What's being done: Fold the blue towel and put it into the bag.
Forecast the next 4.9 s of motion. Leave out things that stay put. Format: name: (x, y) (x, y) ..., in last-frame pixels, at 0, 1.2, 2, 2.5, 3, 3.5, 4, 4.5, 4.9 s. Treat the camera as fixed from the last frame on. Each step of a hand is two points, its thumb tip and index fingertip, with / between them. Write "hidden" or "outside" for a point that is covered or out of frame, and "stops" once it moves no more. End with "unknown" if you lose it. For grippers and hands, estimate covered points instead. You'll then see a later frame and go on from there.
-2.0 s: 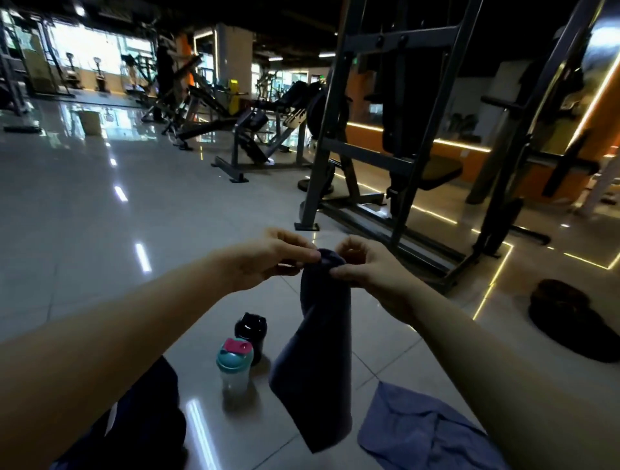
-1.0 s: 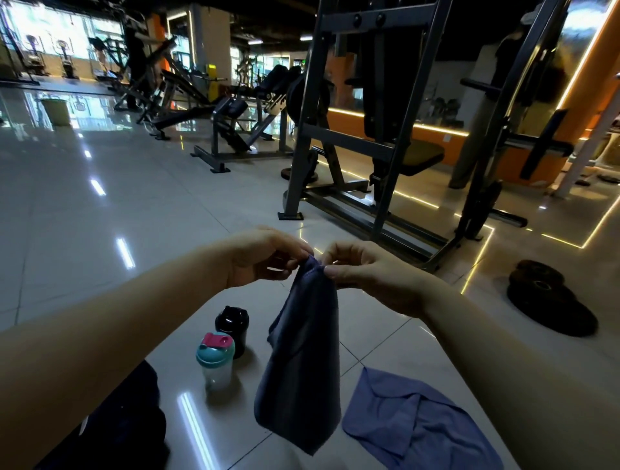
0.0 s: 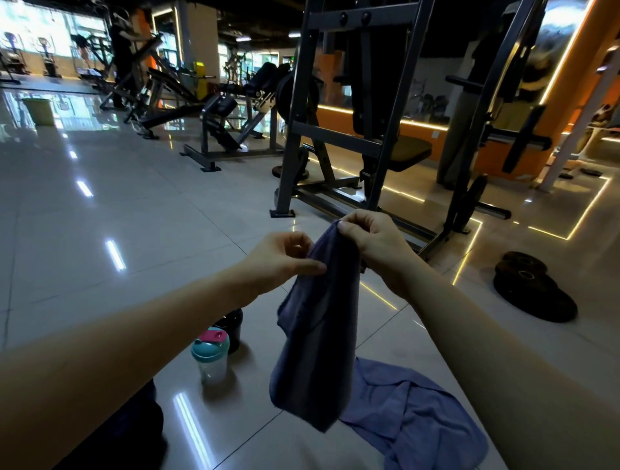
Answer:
blue towel: (320, 329) (372, 317) (356, 342) (356, 347) (325, 327) (308, 325) (319, 323) (297, 322) (307, 329)
left hand: (320, 268)/(315, 261) (300, 302)/(303, 294) (310, 303)/(315, 303) (303, 295)/(301, 296) (255, 274)/(255, 281) (246, 263)/(240, 272) (235, 276)/(237, 275) (235, 264)/(235, 265) (229, 306)/(229, 308)
right hand: (341, 223)/(334, 229) (454, 237)/(448, 236) (450, 285)/(447, 283) (450, 290)/(448, 292) (410, 281)/(405, 279) (395, 267)/(390, 266) (392, 293)/(384, 295) (380, 283)/(377, 283) (387, 323)/(383, 323)

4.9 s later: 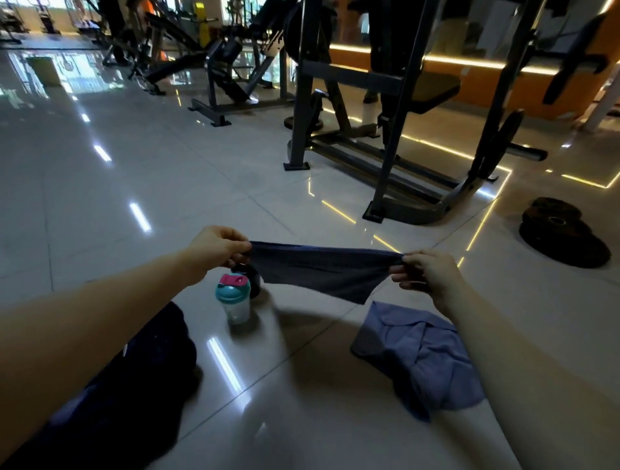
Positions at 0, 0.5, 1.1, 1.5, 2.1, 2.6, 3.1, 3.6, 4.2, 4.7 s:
blue towel: (325, 268) (304, 441) (303, 426) (304, 415) (307, 397) (307, 393) (306, 394) (307, 391) (295, 391) (277, 400)
left hand: (246, 248)/(247, 249) outside (226, 419)/(232, 415) (242, 385)/(243, 382) (249, 367)/(248, 368) (249, 360)/(249, 360) (250, 355)/(244, 356) (290, 394)/(277, 361) (259, 376)/(237, 363) (248, 423)/(230, 424)
right hand: (406, 262)/(401, 261) outside (376, 411)/(374, 413) (368, 384)/(367, 390) (364, 363)/(363, 364) (364, 358)/(363, 359) (365, 357)/(370, 359) (342, 408)/(356, 377) (323, 369)/(339, 352) (253, 365)/(259, 355)

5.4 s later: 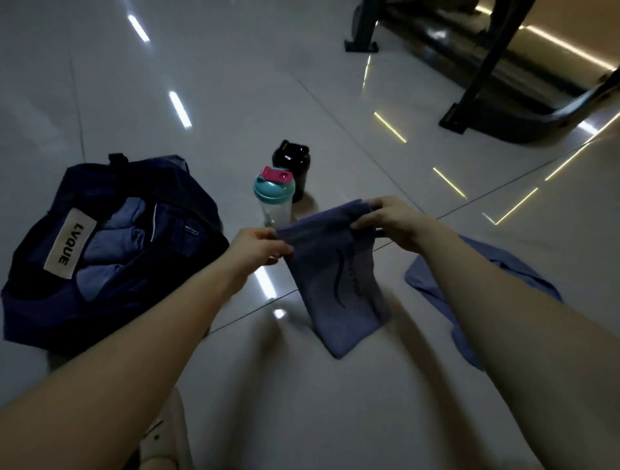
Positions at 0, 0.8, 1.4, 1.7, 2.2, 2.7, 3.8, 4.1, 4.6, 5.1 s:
blue towel: (334, 274) (346, 342) (350, 341) (348, 335) (351, 334) (348, 338) (347, 336) (347, 336) (354, 308) (343, 351)
left hand: (289, 253)/(291, 245) (298, 382)/(299, 367) (316, 313)/(316, 312) (316, 301)/(314, 306) (340, 321)/(336, 293) (343, 330)/(335, 295) (326, 305)/(307, 296) (325, 303)/(329, 290) (327, 288)/(328, 278) (288, 373)/(295, 369)
right hand: (356, 230)/(351, 221) (389, 386)/(388, 371) (388, 331)/(393, 332) (382, 317)/(386, 323) (363, 331)/(367, 303) (357, 342)/(366, 310) (384, 318)/(398, 317) (379, 311)/(380, 304) (387, 296)/(388, 284) (387, 404)/(380, 395)

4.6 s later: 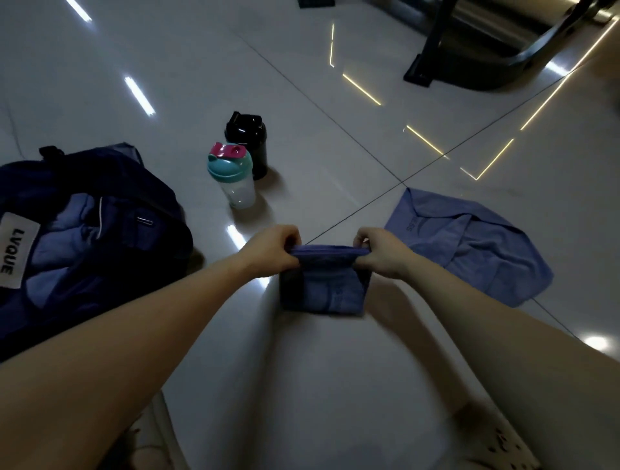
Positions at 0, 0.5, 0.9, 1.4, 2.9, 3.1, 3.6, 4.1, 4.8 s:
blue towel: (325, 279) (318, 323) (319, 316) (321, 311) (310, 266) (294, 233) (204, 244) (21, 217) (25, 251)
navy duffel bag: (82, 242) (82, 242) (82, 242) (82, 242) (82, 242) (82, 242) (82, 242) (82, 242) (101, 278)
left hand: (295, 263)/(295, 252) (266, 351)/(272, 346) (288, 313)/(279, 308) (285, 293)/(278, 295) (290, 281)/(284, 258) (252, 235)/(253, 215) (125, 188)/(124, 166) outside/(2, 185) (27, 227)/outside
right hand: (357, 263)/(357, 251) (366, 367)/(357, 360) (353, 324)/(356, 317) (350, 299)/(363, 302) (335, 266)/(336, 252) (325, 247)/(326, 227) (188, 254)/(199, 243) (26, 246)/(43, 242) (103, 210)/(105, 214)

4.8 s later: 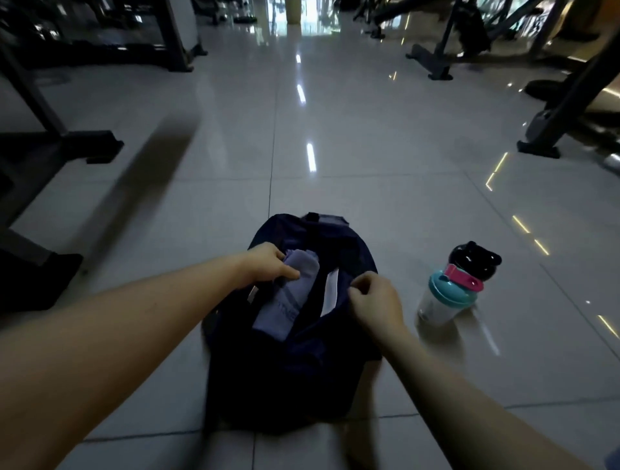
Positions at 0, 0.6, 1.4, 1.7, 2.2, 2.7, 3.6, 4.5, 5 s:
blue towel: (288, 295) (313, 277) (311, 276) (321, 277) (332, 266) (329, 277) (330, 273) (325, 268) (323, 271)
navy duffel bag: (291, 325) (300, 320) stops
left hand: (296, 276)/(280, 275) (309, 261)/(306, 261) (305, 264)/(297, 264) (319, 269)/(313, 266) (328, 277)/(330, 259) (318, 293)/(329, 256) (327, 289)/(328, 265) (305, 297)/(325, 279) (325, 283)/(324, 275)
right hand: (353, 289)/(351, 292) (346, 253)/(361, 260) (350, 264)/(356, 264) (367, 259)/(372, 261) (363, 260)/(367, 263) (365, 264)/(368, 266) (354, 269)/(365, 268) (353, 293)/(344, 294) (356, 296)/(347, 294)

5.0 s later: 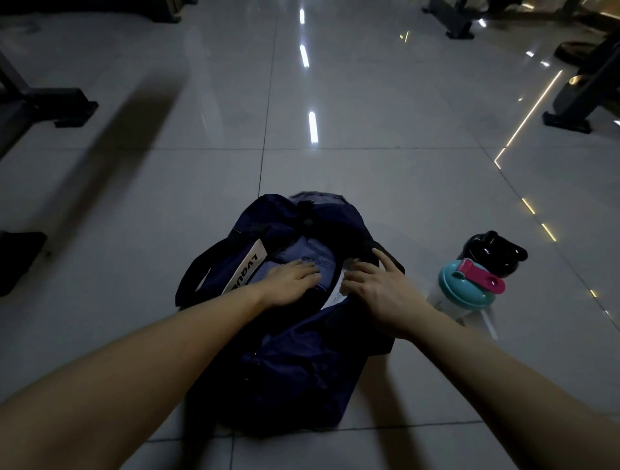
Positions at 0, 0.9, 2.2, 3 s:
navy duffel bag: (289, 315) (287, 312) (332, 265) (332, 265)
left hand: (318, 276)/(317, 265) (298, 326)/(296, 344) outside outside
right hand: (353, 294)/(342, 290) (348, 311)/(337, 308) outside outside

